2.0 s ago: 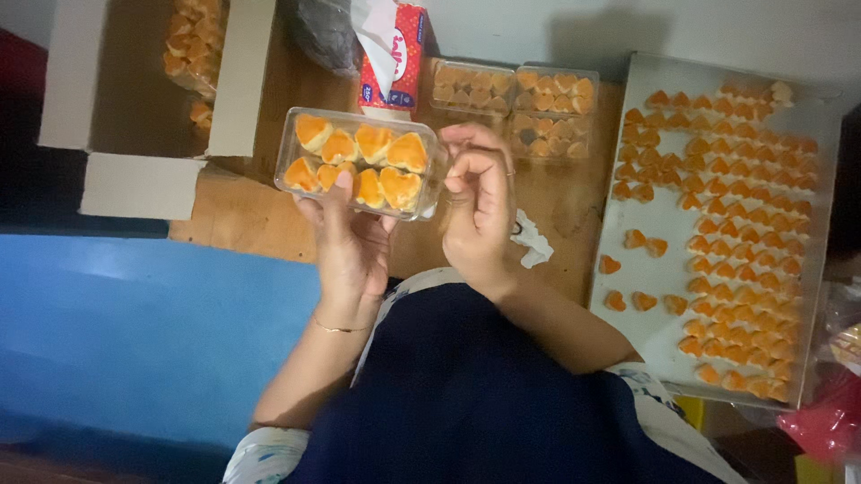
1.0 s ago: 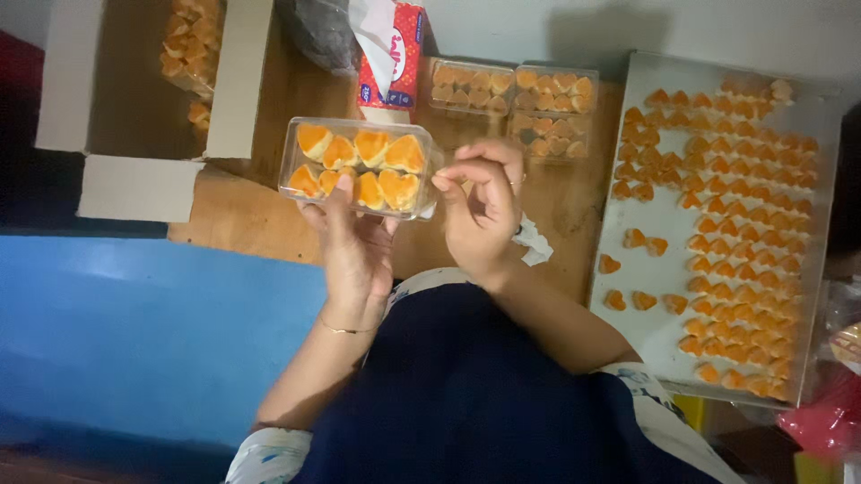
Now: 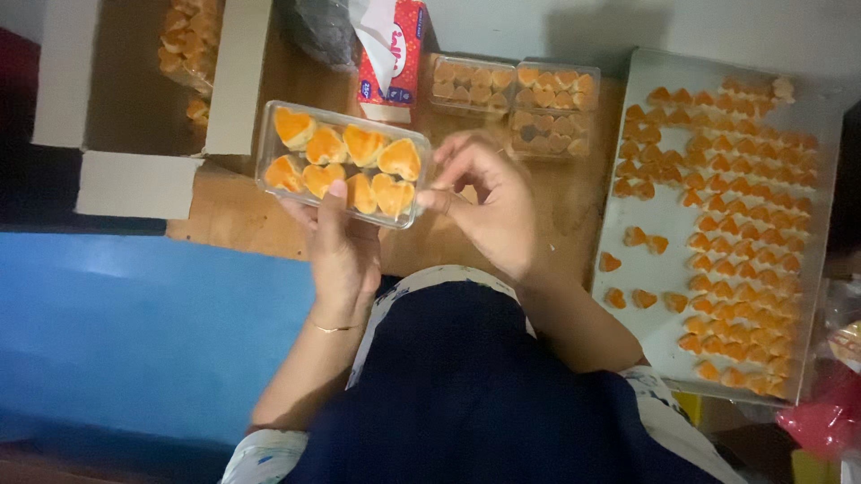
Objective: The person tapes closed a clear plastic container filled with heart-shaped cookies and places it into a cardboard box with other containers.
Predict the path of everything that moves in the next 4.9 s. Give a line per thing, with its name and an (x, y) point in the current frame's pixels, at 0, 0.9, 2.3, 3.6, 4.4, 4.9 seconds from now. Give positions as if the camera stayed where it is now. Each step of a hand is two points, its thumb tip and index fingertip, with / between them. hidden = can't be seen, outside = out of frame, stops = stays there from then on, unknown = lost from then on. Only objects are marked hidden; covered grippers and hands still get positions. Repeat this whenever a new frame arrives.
clear plastic container of heart cookies: (343, 163) (357, 169) (373, 173) (367, 186) (318, 161) (237, 266)
small crumpled white tissue: (537, 244) (537, 244) (537, 244) (558, 196) (394, 214) (342, 251)
left hand: (335, 179)/(289, 159) (338, 178)/(317, 152) (357, 185)/(333, 162) (353, 181)/(375, 175) (308, 152)/(333, 146) (211, 266)/(249, 250)
right hand: (416, 202)/(439, 191) (432, 197)/(438, 188) (395, 272)/(422, 143) (579, 199)/(583, 205) (403, 196)/(409, 196) (343, 218)/(343, 217)

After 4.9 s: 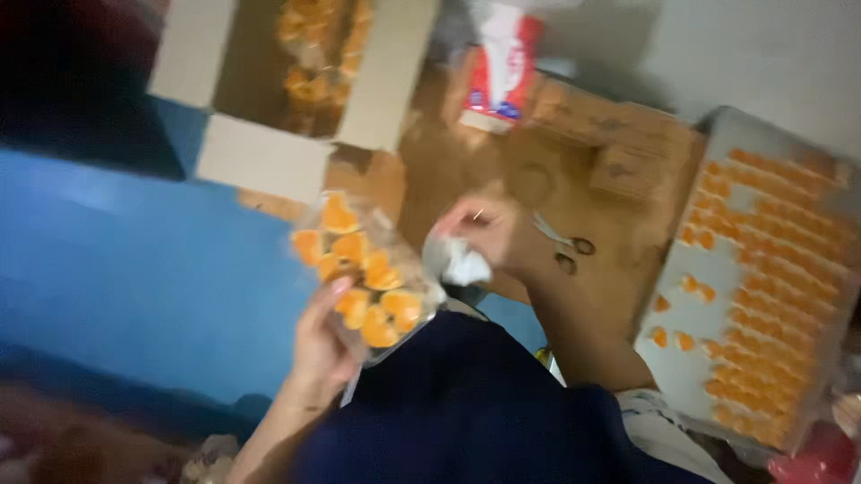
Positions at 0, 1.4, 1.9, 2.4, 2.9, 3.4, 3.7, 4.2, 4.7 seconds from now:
clear plastic container of heart cookies: (363, 276) (106, 234) (310, 200) (463, 201) (469, 288) (450, 297) (441, 285) hidden hidden
large white tissue sheet: (499, 34) (499, 34) (520, 56) (505, 192) (447, 213) (410, 224) (430, 196) (403, 193) (388, 196)
left hand: (349, 277)/(366, 258) (77, 236)/(122, 204) (299, 200)/(326, 182) (470, 204)/(441, 171) (482, 300)/(473, 223) (410, 247)/(462, 249) (409, 239)/(449, 226) (410, 200)/(423, 170) (370, 194)/(421, 165)
right hand: (446, 227)/(444, 226) (492, 187)/(494, 202) (532, 82)/(543, 91) (498, 264)/(497, 181) (480, 235)/(457, 213) (424, 265)/(415, 254) (433, 302)/(402, 278) (409, 185)/(411, 119) (386, 197)/(407, 129)

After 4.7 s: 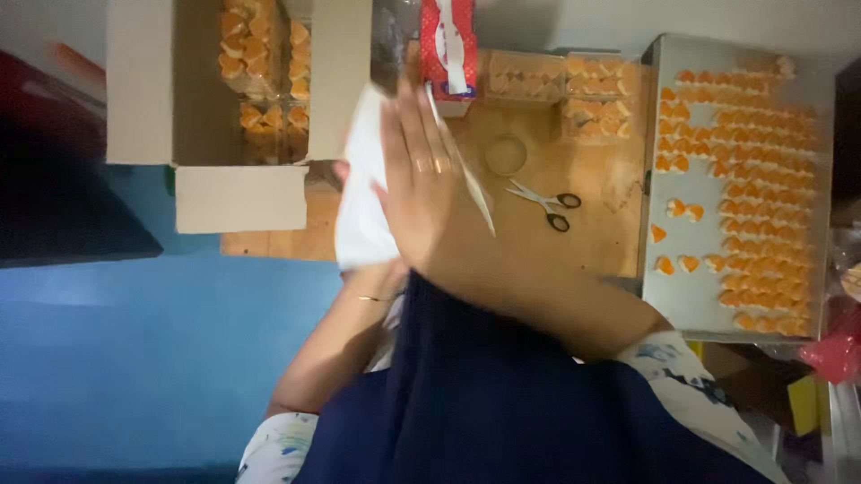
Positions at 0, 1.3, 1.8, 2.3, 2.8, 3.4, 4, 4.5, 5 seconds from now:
clear plastic container of heart cookies: hidden (315, 235) (258, 109) (333, 86) (325, 68) (324, 69) (324, 62) stops
large white tissue sheet: (373, 188) (467, 87) stops
left hand: (355, 187)/(402, 155) (232, 256)/(248, 215) (222, 193)/(199, 136) (291, 214)/(275, 175) (282, 208)/(276, 182) (292, 208)/(275, 182) (259, 271)/(247, 237) (214, 392)/(239, 382) (195, 354)/(190, 341)
right hand: (371, 189)/(386, 112) (344, 250)/(334, 160) (206, 158)/(226, 55) (270, 132)/(297, 87) (271, 127)/(299, 55) (302, 102)/(300, 56) (298, 64)/(307, 57) (437, 228)/(441, 225) (436, 212)/(445, 208)

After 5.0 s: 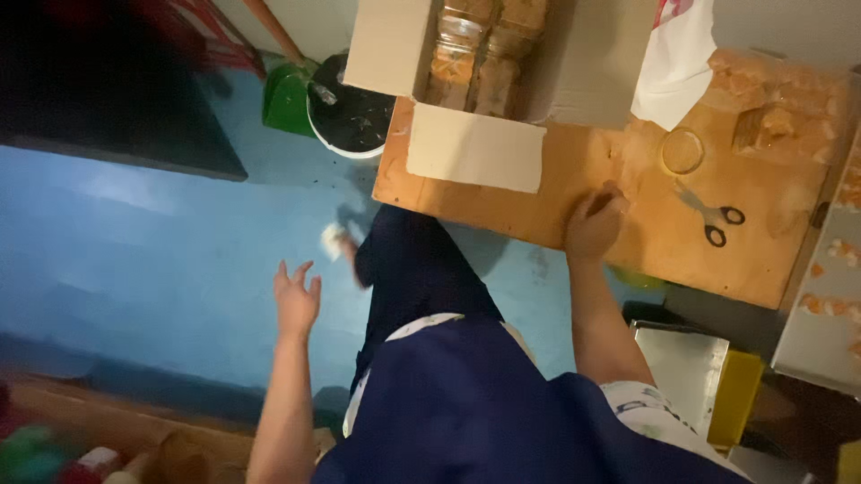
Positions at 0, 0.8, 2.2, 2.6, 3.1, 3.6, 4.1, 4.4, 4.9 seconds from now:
clear plastic container of heart cookies: (783, 133) (783, 133) (783, 133) (783, 133) (747, 163) (698, 189) (584, 193) (598, 188) (604, 196)
small crumpled white tissue: (332, 242) (309, 306) hidden hidden hidden hidden hidden hidden hidden
large white tissue sheet: (674, 70) (674, 70) (674, 70) (674, 70) (674, 70) (674, 70) (674, 70) (674, 70) (698, 87)
left hand: (318, 282)/(313, 269) (305, 309)/(297, 307) unknown
right hand: (598, 194)/(608, 192) (592, 194)/(606, 189) (646, 195)/(642, 210) outside (822, 166)/(796, 173) (766, 191)/(755, 193) (630, 181)/(628, 188) (671, 155)/(665, 152) (724, 108)/(729, 112)

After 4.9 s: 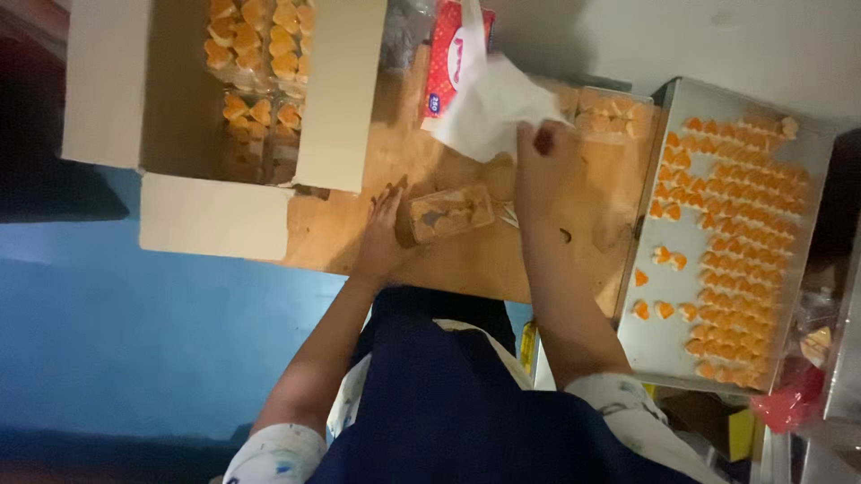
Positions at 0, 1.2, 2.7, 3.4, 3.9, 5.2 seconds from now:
clear plastic container of heart cookies: (451, 212) (436, 222) (471, 208) stops
large white tissue sheet: (495, 110) (469, 178) (609, 261) (598, 261) (591, 258) (586, 259)
left hand: (432, 249)/(402, 185) (426, 247)/(413, 196) (448, 242)/(447, 185) (446, 239)/(447, 185) (445, 246)/(446, 189) (451, 246)/(445, 187)
right hand: (517, 131)/(524, 134) (445, 190)/(451, 188) (641, 272)/(631, 263) (626, 274)/(619, 267) (619, 269)/(608, 262) (613, 267)/(597, 265)

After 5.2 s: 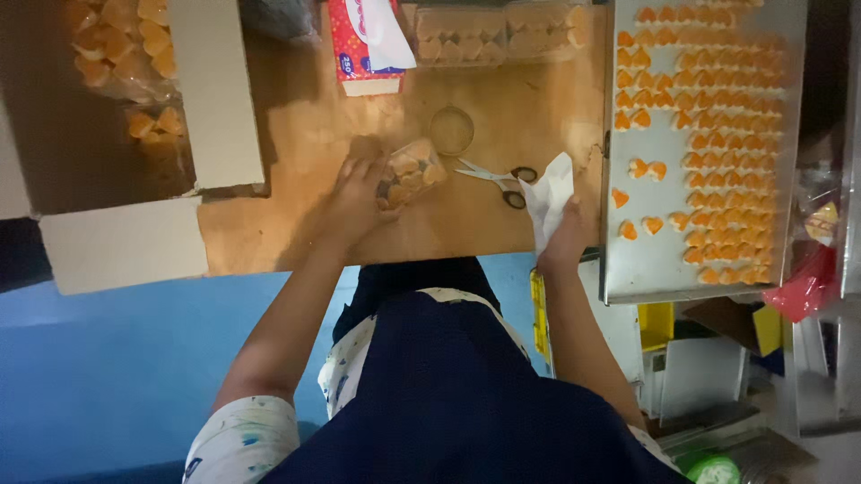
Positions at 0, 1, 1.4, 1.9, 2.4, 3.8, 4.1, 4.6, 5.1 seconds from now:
large white tissue sheet: (548, 198) (442, 210) (441, 214) (442, 211) (447, 209) (473, 193) stops
left hand: (407, 219)/(386, 158) (375, 192)/(353, 167) (371, 189)/(355, 181) (364, 186)/(351, 179) (366, 178)/(349, 171) (367, 183)/(354, 174) (369, 181)/(353, 170) (373, 189)/(359, 181) (370, 188)/(358, 185)
right hand: (574, 200)/(562, 201) (431, 178)/(439, 164) (433, 176)/(441, 162) (432, 167)/(441, 156) (436, 163)/(446, 157) (434, 204)/(424, 148) (422, 206)/(416, 152) (432, 205)/(417, 145) (451, 212)/(433, 149)

